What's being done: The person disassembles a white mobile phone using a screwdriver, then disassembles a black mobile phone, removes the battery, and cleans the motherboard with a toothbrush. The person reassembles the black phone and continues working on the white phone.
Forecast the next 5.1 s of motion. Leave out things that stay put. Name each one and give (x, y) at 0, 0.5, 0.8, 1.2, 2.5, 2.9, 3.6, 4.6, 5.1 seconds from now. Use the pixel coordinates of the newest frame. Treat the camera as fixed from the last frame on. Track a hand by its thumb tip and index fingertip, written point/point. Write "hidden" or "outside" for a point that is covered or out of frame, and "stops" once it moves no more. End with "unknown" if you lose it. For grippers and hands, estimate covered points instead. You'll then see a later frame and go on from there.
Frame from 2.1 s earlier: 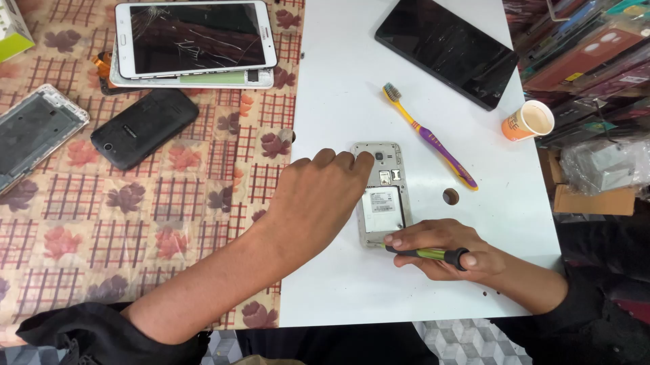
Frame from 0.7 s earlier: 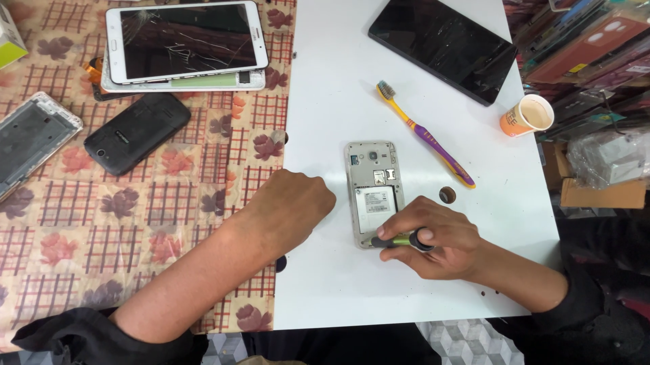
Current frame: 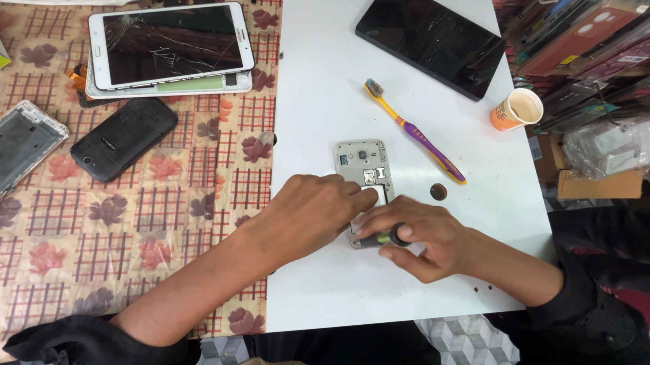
white phone with exposed back: (364, 182) (365, 184) (365, 184) (367, 185) (367, 185) (371, 196) (371, 196) (371, 196) (369, 204)
green and black screwdriver: (382, 238) (382, 247) (372, 234) (381, 243) (387, 241) (459, 185) (465, 199) (464, 201) (417, 155)
left hand: (344, 209)/(360, 204) (343, 212)/(355, 211) (346, 214)/(353, 212) (343, 211)/(350, 208) (342, 215)/(356, 208) (364, 195)/(371, 174) (369, 195)/(380, 166) (370, 199)/(382, 161) (355, 215)/(354, 163)
right hand: (383, 251)/(396, 228) (364, 253)/(385, 240) (378, 241)/(375, 219) (362, 254)/(386, 229) (367, 257)/(407, 234) (419, 196)/(498, 176) (418, 198)/(502, 195) (435, 199)/(468, 187) (399, 162)/(443, 145)

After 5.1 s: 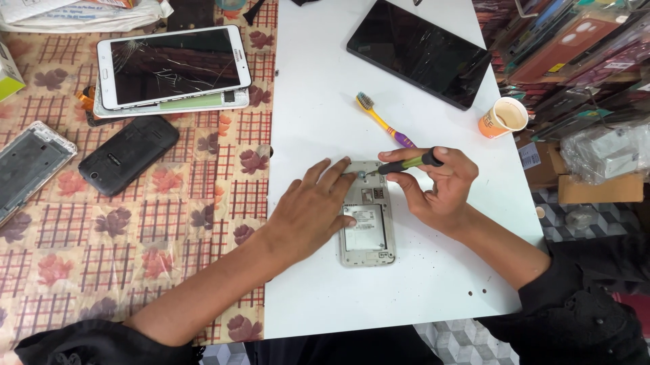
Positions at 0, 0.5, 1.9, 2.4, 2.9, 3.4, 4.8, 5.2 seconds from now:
white phone with exposed back: (365, 213) (367, 218) (369, 218) (367, 219) (367, 219) (367, 217) (373, 222) (371, 225)
green and black screwdriver: (405, 164) (400, 174) (396, 153) (386, 155) (389, 166) (391, 153) (385, 172) (379, 174)
right hand: (391, 172)/(428, 154) (386, 182)/(418, 160) (377, 170)/(414, 125) (382, 177)/(404, 141) (377, 181)/(404, 141) (381, 167)/(411, 127) (368, 184)/(393, 149) (361, 197)/(394, 156)

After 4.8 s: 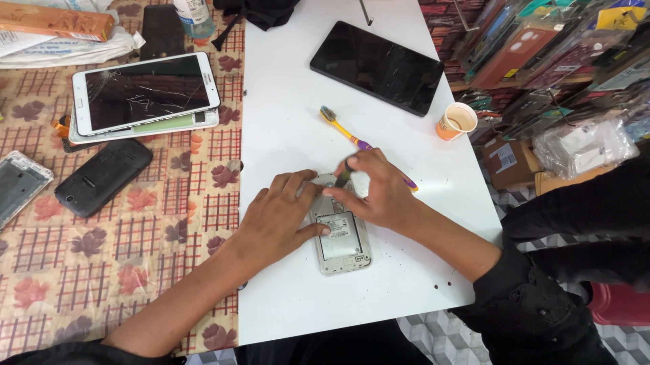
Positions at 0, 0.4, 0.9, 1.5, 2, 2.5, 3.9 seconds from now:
white phone with exposed back: (339, 225) (338, 229) (324, 212) (318, 210) (313, 205) (309, 210) (284, 234)
green and black screwdriver: (343, 176) (337, 178) (371, 171) (354, 209) (347, 224) (344, 229) (339, 263)
left hand: (326, 233)/(314, 188) (324, 221)/(314, 189) (314, 219)/(299, 176) (304, 206)/(297, 176) (304, 203)/(293, 169) (304, 209)/(289, 162) (126, 199)/(75, 171)
right hand: (330, 189)/(347, 154) (324, 202)/(346, 160) (349, 186)/(396, 151) (337, 225)/(371, 187) (338, 243)/(353, 208) (336, 247)/(351, 212) (335, 256)/(320, 253)

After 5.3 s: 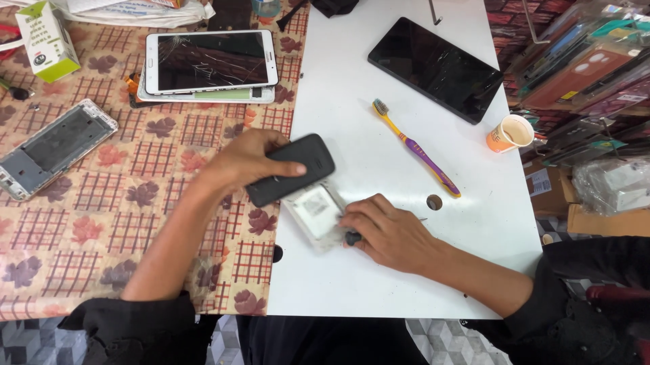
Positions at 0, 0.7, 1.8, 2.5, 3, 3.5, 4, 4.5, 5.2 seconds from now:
white phone with exposed back: (314, 208) (208, 148) (203, 141) stops
green and black screwdriver: (357, 235) (362, 228) (390, 245) (396, 244) (392, 247) (434, 226) (407, 244) (405, 241) (384, 230)
black phone with blue motherboard: (290, 170) (174, 120) (340, 200) (340, 205) (340, 203) (339, 205) (347, 210) (338, 194) (352, 196)
black phone back cover: (279, 175) (167, 130) (340, 212) (341, 215) (341, 214) (341, 217) (348, 219) (341, 207) (359, 207)
black plastic phone midframe: hidden (187, 93) (337, 173) (338, 176) (338, 175) (338, 178) (345, 187) (333, 168) (338, 173)
left hand: (303, 174)/(293, 158) (185, 115)/(155, 109) (335, 176)/(328, 162) (339, 190)/(329, 164) (333, 186)/(322, 165) (323, 172)/(321, 168) (332, 179)/(326, 179) (330, 163)/(339, 164) (349, 197)/(343, 154)
right hand: (352, 250)/(345, 225) (364, 229)/(355, 220) (347, 242)/(345, 212) (350, 250)/(346, 223) (349, 249)/(346, 226) (344, 256)/(349, 200) (351, 244)/(365, 209) (350, 239)/(353, 214) (355, 246)/(359, 183)

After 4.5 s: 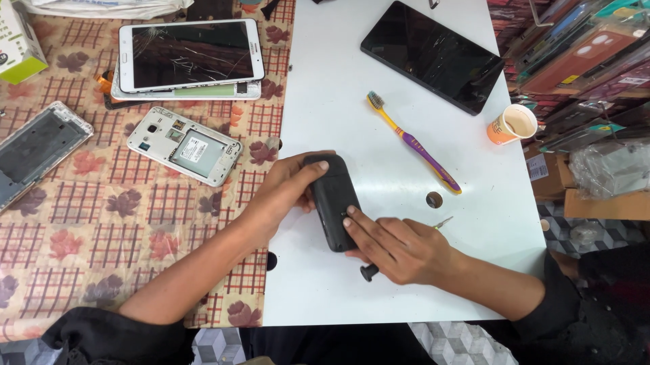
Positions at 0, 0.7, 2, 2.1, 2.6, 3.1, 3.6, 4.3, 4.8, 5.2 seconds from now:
green and black screwdriver: (406, 246) (384, 233) (395, 251) (400, 252) (400, 259) (433, 246) (440, 166) (402, 222) (413, 243) (419, 256)
black phone with blue motherboard: (334, 202) (351, 203) (346, 195) (348, 196) (344, 193) (349, 193) (347, 204) (363, 228) (367, 245) (370, 244)
black phone back cover: (338, 213) (358, 212) (356, 204) (358, 205) (353, 202) (361, 203) (414, 129) (408, 127) stops
black plastic phone midframe: (328, 169) (334, 174) (323, 171) (324, 173) (321, 164) (323, 165) (346, 197) (362, 219) (366, 237) (371, 236)
left hand: (325, 164)/(334, 163) (347, 201)/(338, 153) (334, 191)/(333, 150) (334, 193)/(332, 152) (324, 184)/(329, 144) (312, 177)/(328, 141) (335, 190)/(345, 146) (351, 232)/(362, 162) (352, 257)/(368, 180) (355, 264)/(379, 214)
right hand: (348, 245)/(351, 219) (353, 251)/(357, 184) (365, 233)/(360, 190) (374, 221)/(369, 192) (366, 229)/(368, 200) (381, 230)/(385, 206) (441, 138)/(432, 126) (369, 231)/(364, 175) (368, 230)/(373, 195) (378, 230)/(386, 204)

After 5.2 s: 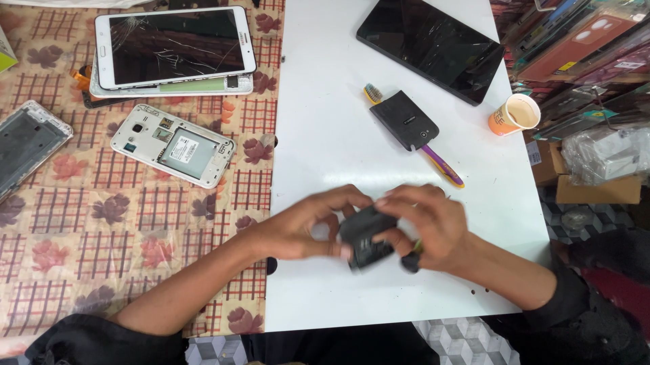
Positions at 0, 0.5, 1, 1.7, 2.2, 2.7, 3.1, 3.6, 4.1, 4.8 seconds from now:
green and black screwdriver: (415, 252) (399, 243) (400, 268) (413, 249) (392, 199) (445, 163) (434, 159) (388, 216) (396, 237) (388, 249)
black phone with blue motherboard: (366, 241) (367, 247) (359, 278) (352, 244) (329, 220) (338, 224) (338, 225) (337, 225) (338, 225) (332, 225)
black plastic phone midframe: (367, 233) (365, 238) (365, 272) (378, 253) (380, 213) (377, 202) (377, 202) (370, 176) (377, 174) (377, 174)
left hand: (351, 262)/(374, 210) (354, 265)/(372, 199) (357, 291)/(369, 235) (349, 259)/(371, 199) (321, 200)/(337, 169) (325, 201)/(338, 172) (327, 203)/(323, 169) (350, 262)/(322, 175) (336, 225)/(329, 181) (306, 192)/(308, 180)
right hand: (374, 226)/(382, 200) (364, 234)/(353, 195) (366, 251)/(361, 221) (384, 236)/(373, 209) (381, 196)/(366, 165) (439, 181)/(433, 136) (411, 168)/(413, 140) (374, 212)/(363, 191) (363, 263)/(351, 256) (363, 262)/(344, 257)

